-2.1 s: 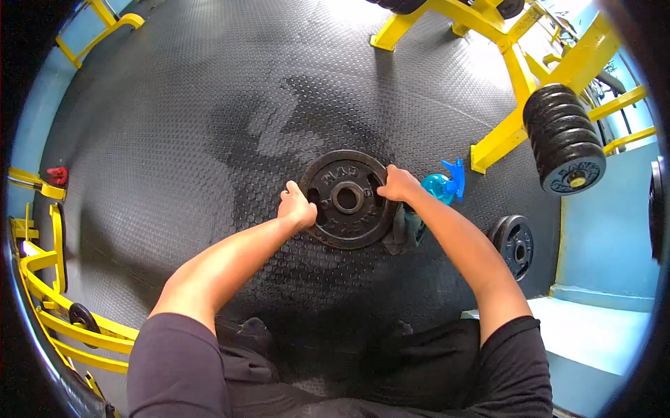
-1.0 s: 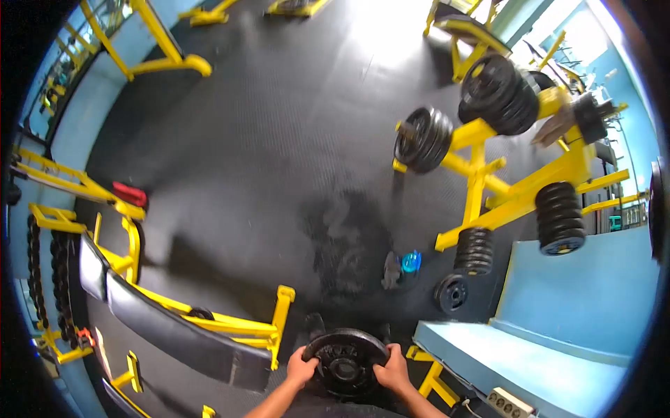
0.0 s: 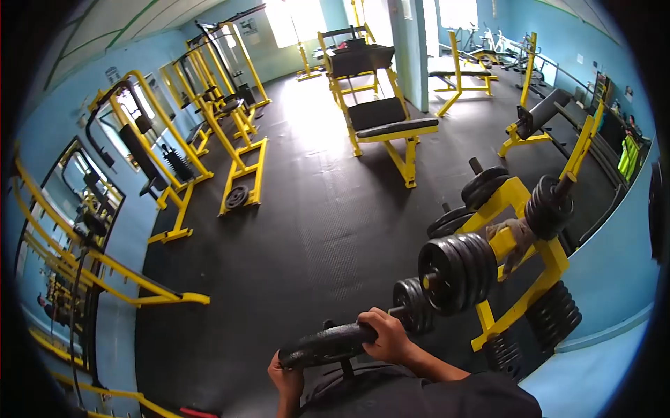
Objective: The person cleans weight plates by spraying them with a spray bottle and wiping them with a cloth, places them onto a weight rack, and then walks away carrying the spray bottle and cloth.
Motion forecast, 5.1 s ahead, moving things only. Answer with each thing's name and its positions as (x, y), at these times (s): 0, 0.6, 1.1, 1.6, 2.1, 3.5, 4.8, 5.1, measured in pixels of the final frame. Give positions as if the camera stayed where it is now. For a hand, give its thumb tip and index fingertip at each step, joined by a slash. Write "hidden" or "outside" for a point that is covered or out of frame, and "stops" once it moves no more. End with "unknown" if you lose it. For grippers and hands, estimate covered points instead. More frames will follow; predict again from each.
black weight plate with grip slots: (328, 346) (360, 190) (406, 128) (450, 110) (508, 123) (577, 208) (559, 227) (556, 229)
left hand: (302, 356)/(298, 350) (337, 199)/(340, 190) (391, 133)/(392, 130) (442, 112)/(445, 112) (500, 124)/(504, 123) (585, 218)/(587, 227) (564, 243)/(562, 248) (560, 247)/(558, 254)
right hand: (364, 338)/(360, 319) (383, 198)/(389, 185) (421, 134)/(427, 125) (454, 115)/(463, 111) (506, 127)/(514, 126) (564, 196)/(562, 197) (547, 209)/(546, 211) (545, 211)/(544, 213)

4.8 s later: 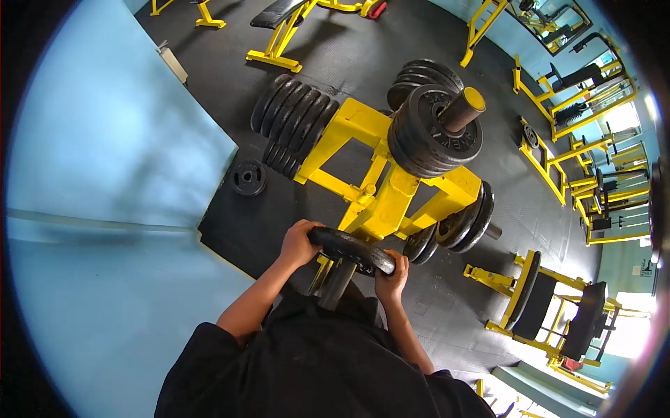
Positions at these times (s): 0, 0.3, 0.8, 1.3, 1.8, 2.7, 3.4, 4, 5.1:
left hand: (320, 245)/(323, 228) (324, 238)/(325, 219) (305, 281)/(295, 271) (371, 351)/(366, 344) (426, 311)/(419, 307) (473, 176)/(469, 175) (447, 113)/(445, 116) (391, 92)/(389, 94) (312, 72)/(322, 85)
right hand: (382, 270)/(389, 252) (386, 260)/(391, 246) (409, 284)/(424, 260) (447, 334)/(448, 331) (485, 304)/(485, 306) (524, 196)/(523, 199) (467, 77)/(470, 80) (392, 25)/(393, 28) (240, 69)/(239, 71)

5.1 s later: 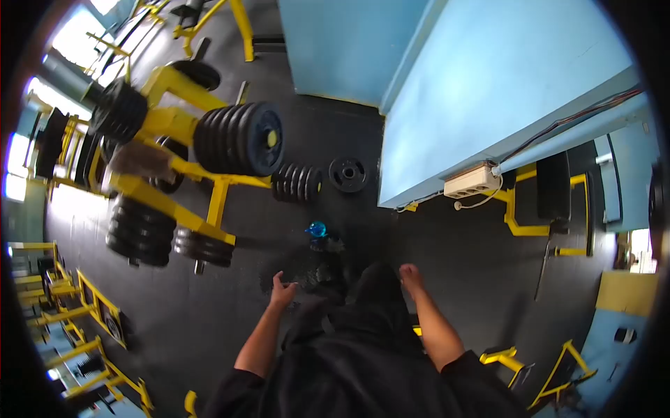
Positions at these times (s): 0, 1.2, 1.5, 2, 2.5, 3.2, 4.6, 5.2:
black weight plate with grip slots: (348, 173) (348, 174) (349, 191) (344, 244) (328, 281) (314, 277) stops
blue spray bottle: (317, 230) (317, 230) (317, 230) (317, 230) (317, 230) (317, 230) (332, 259) (352, 272)
left hand: (295, 283)/(279, 271) (338, 184)/(327, 186) (337, 201)/(329, 206) (335, 259)/(329, 266) (322, 296)/(319, 299) (313, 291)/(308, 297) (318, 292)/(312, 297) (330, 301)/(318, 303)
right hand: (400, 269)/(400, 267) (362, 171)/(367, 166) (364, 186)/(371, 181) (359, 233)/(365, 227) (339, 269)/(343, 261) (322, 265)/(324, 257) (326, 264)/(321, 263) (345, 277)/(343, 275)

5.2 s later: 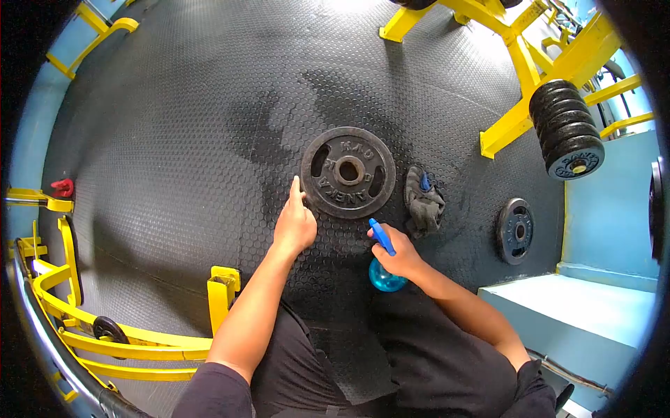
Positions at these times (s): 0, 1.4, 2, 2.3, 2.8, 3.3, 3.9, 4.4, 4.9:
blue spray bottle: (386, 263) (475, 202) stops
dark gray cloth with blue trim: (423, 202) (423, 202) (426, 200) (387, 192) (344, 153) (340, 171) (359, 149) (348, 117) (369, 202)
left hand: (302, 210)/(293, 178) (323, 217)/(311, 184) (314, 238)/(281, 201) (327, 246)/(279, 207) (326, 245)/(277, 206) (296, 208)/(283, 186) (307, 204)/(297, 184) (277, 210)/(276, 200) (276, 198)/(269, 180)
right hand: (375, 245)/(377, 239) (489, 204)/(502, 198) (445, 199)/(443, 192) (380, 213)/(378, 198) (313, 175)/(308, 152) (323, 212)/(308, 184) (342, 172)/(339, 141) (326, 135)/(335, 129) (349, 220)/(363, 197)

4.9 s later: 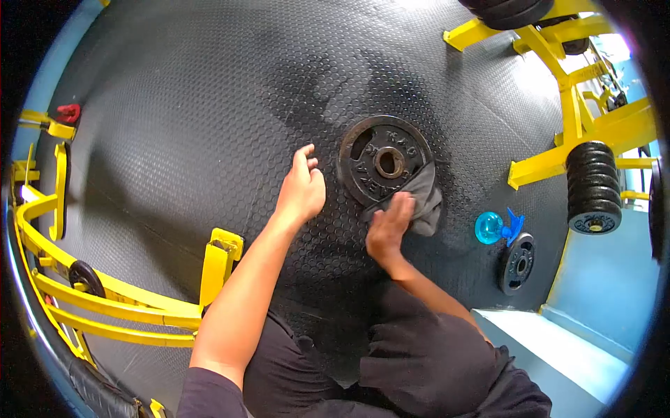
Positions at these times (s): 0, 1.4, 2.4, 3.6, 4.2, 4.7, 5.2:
black weight plate with grip slots: (387, 162) (388, 164) (403, 187) (381, 165) stops
dark gray cloth with blue trim: (416, 203) (499, 227) (499, 227) (448, 241) (439, 206) (396, 156) (413, 185)
left hand: (313, 172)/(308, 150) (344, 165)/(354, 156) (350, 204)/(361, 183) (416, 236)/(421, 205) (378, 209)/(376, 194) (334, 189)/(329, 169) (342, 180)/(336, 160)
right hand: (378, 213)/(399, 194) (416, 202)/(415, 191) (449, 209)/(449, 183) (445, 235)/(453, 223) (390, 216)/(398, 191) (367, 138)/(377, 109) (405, 174)/(431, 156)

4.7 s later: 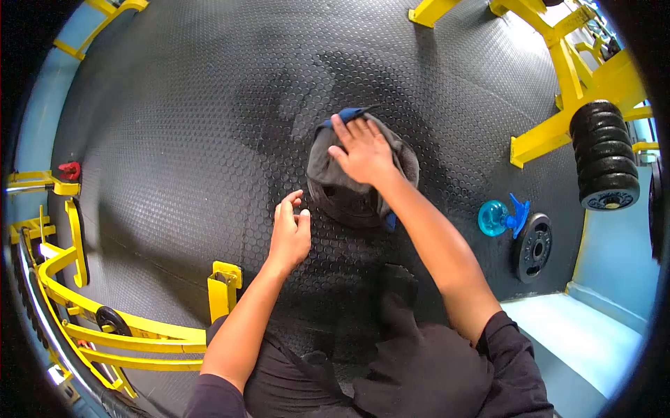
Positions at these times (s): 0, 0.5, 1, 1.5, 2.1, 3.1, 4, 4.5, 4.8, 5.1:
dark gray cloth with blue trim: (363, 167) (393, 192) (357, 172) (448, 224) (464, 200) (464, 200) hidden hidden hidden hidden
left hand: (306, 213)/(299, 194) (310, 205)/(302, 184) (290, 201)/(282, 182) (318, 202)/(299, 180) (324, 178)/(303, 162) unknown
right hand: (334, 152)/(339, 119) (384, 180)/(410, 155) (314, 206)/(300, 178) (437, 229)/(449, 220) (399, 175)/(413, 161) unknown

